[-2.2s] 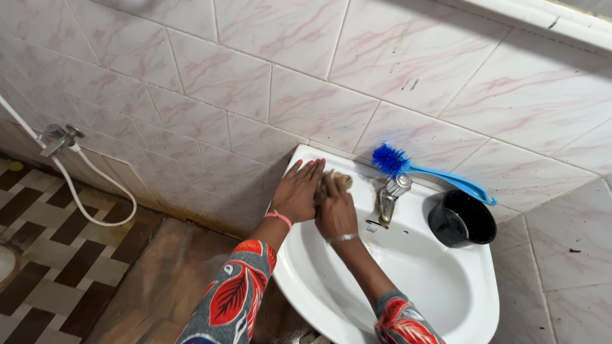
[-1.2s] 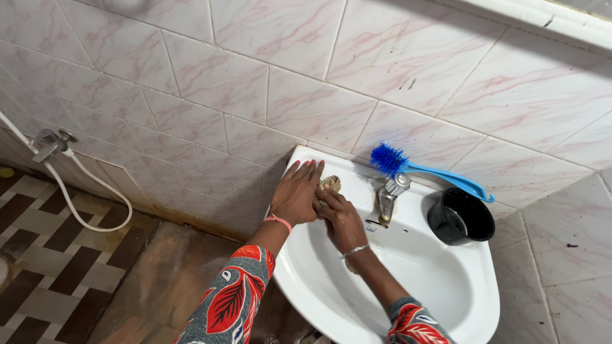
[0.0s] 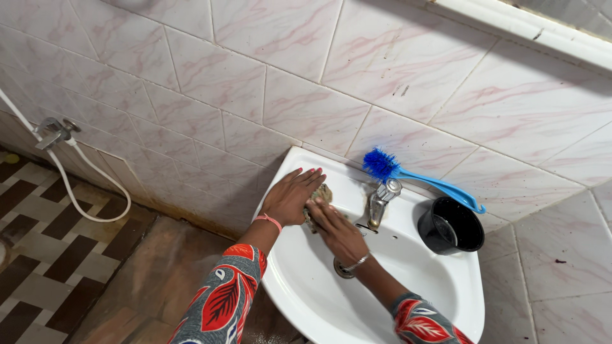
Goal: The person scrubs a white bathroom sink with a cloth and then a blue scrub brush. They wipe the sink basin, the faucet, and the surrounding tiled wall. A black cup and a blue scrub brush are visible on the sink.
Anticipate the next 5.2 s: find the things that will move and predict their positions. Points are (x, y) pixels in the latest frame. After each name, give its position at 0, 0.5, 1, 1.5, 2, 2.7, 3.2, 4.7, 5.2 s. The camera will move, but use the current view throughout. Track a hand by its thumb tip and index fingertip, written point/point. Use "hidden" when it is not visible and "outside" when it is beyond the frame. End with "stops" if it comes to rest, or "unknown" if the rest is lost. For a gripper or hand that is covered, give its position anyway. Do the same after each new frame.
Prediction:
small brownish scrubbing cloth: (318, 203) (360, 232) (366, 237) (320, 197) (320, 185) (329, 146) (324, 174) (346, 174) (313, 160)
left hand: (299, 210)/(325, 172) (307, 224)/(326, 173) (311, 233)/(332, 173) (318, 230)/(328, 168) (322, 217)/(319, 162) (325, 216)/(309, 155) (307, 203)/(310, 153) (317, 212)/(300, 150) (315, 210)/(294, 149)
right hand: (328, 233)/(314, 215) (378, 249)/(359, 233) (383, 258)/(366, 243) (328, 223)/(318, 198) (324, 197)/(330, 162) (345, 162)/(334, 136) (313, 183)/(320, 167) (344, 179)/(349, 166) (308, 168)/(308, 161)

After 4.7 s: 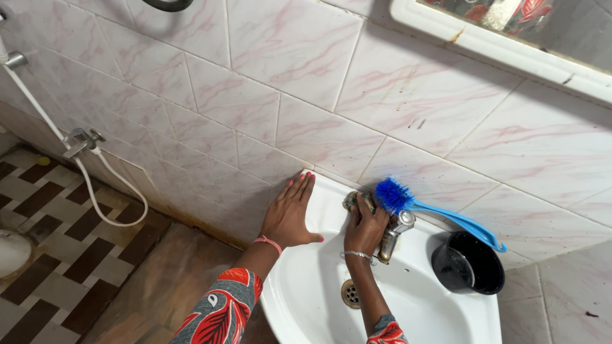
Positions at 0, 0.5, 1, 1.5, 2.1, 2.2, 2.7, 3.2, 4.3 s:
small brownish scrubbing cloth: (357, 202) (323, 184) (319, 178) (317, 190) (316, 194) (317, 200) (315, 198) (320, 176) (314, 211)
right hand: (354, 207)/(360, 194) (317, 192)/(318, 185) (313, 194)/(311, 180) (312, 199)/(310, 191) (318, 199)/(308, 190) (320, 212)/(308, 202) (320, 205)/(307, 195) (322, 190)/(314, 173) (321, 225)/(308, 211)

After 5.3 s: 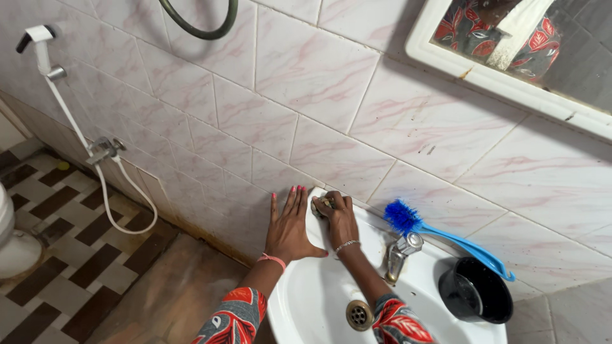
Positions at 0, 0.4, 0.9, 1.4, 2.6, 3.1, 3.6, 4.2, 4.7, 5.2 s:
small brownish scrubbing cloth: (322, 204) (316, 200) (321, 192) (333, 210) (318, 226) (318, 226) (320, 229) (280, 275) (317, 214) (328, 217)
left hand: (326, 258)/(302, 188) (324, 258)/(302, 191) (326, 256)/(307, 188) (324, 254)/(308, 189) (323, 251)/(309, 188) (318, 241)/(314, 188) (325, 255)/(314, 193) (294, 234)/(297, 209) (308, 239)/(293, 207) (328, 268)/(323, 200)
right hand: (325, 215)/(313, 199) (326, 213)/(312, 191) (321, 204)/(314, 187) (337, 222)/(325, 204) (320, 238)/(311, 222) (316, 238)/(312, 224) (325, 240)/(315, 227) (287, 281)/(276, 268) (321, 221)/(312, 211) (330, 228)/(323, 221)

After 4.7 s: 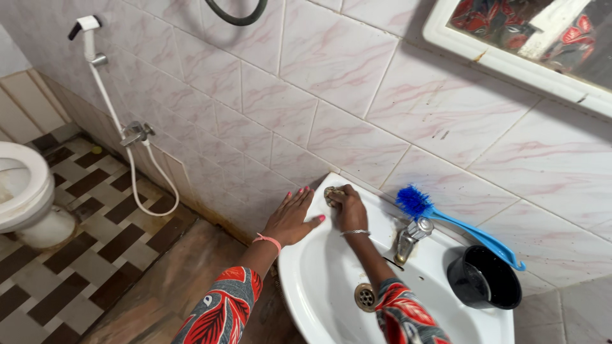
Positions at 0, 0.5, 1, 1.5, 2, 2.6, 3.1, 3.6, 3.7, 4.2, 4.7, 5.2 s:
small brownish scrubbing cloth: (333, 197) (343, 200) (390, 212) (388, 213) (343, 183) (373, 214) (368, 222) (366, 242) (384, 257) (345, 260) (397, 315) (404, 323)
left hand: (324, 218)/(310, 188) (341, 247)/(340, 183) (345, 244)/(345, 182) (348, 243)/(344, 175) (345, 229)/(334, 172) (343, 239)/(336, 178) (346, 240)/(343, 180) (343, 242)/(351, 189) (344, 241)/(355, 196) (331, 242)/(374, 228) (324, 280)/(338, 269) (322, 275)/(333, 265)
right hand: (336, 203)/(328, 193) (344, 210)/(339, 204) (379, 222)/(388, 210) (376, 227)/(391, 212) (334, 197)/(338, 177) (361, 232)/(370, 208) (372, 244)/(367, 212) (379, 271)/(360, 244) (398, 286)/(380, 261) (358, 282)/(339, 263) (381, 332)/(384, 299) outside/(390, 329)

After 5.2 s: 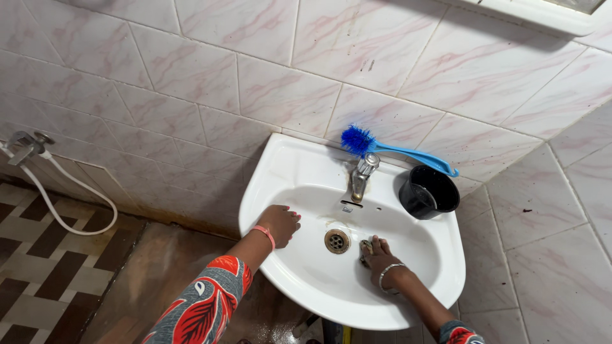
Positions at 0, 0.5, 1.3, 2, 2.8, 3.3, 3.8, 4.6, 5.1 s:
small brownish scrubbing cloth: (369, 250) (339, 270) (345, 263) (390, 247) (393, 258) (358, 214) (319, 166) (295, 162) (291, 155)
left hand: (288, 237)/(295, 225) (290, 231)/(299, 215) (305, 244)/(313, 228) (301, 246)/(311, 228) (303, 247)/(311, 228) (300, 218)/(314, 212) (294, 204)/(283, 140) (291, 187)/(280, 132) (290, 192)/(277, 136)
right hand: (370, 276)/(359, 260) (340, 286)/(327, 273) (361, 280)/(333, 258) (395, 274)/(379, 257) (391, 274)/(386, 255) (381, 277)/(365, 261) (322, 181)/(316, 155) (295, 176)/(291, 153) (286, 168)/(283, 150)

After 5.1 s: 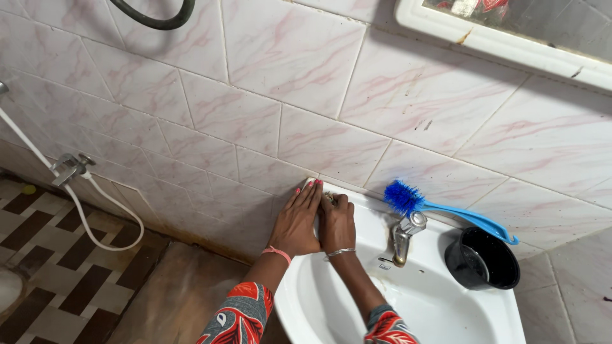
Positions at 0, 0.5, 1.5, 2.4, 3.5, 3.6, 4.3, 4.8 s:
small brownish scrubbing cloth: (330, 200) (366, 202) (339, 206) (322, 219) (328, 208) (322, 200) (318, 188) (315, 184)
left hand: (326, 240)/(318, 180) (328, 250)/(316, 185) (327, 246)/(314, 180) (328, 248)/(316, 181) (327, 249)/(313, 183) (326, 248)/(313, 182) (334, 246)/(305, 178) (336, 244)/(303, 176)
right hand: (324, 213)/(323, 193) (360, 226)/(363, 199) (346, 225)/(332, 206) (336, 237)/(319, 225) (337, 224)/(323, 212) (326, 218)/(316, 208) (324, 212)/(309, 191) (324, 210)/(306, 186)

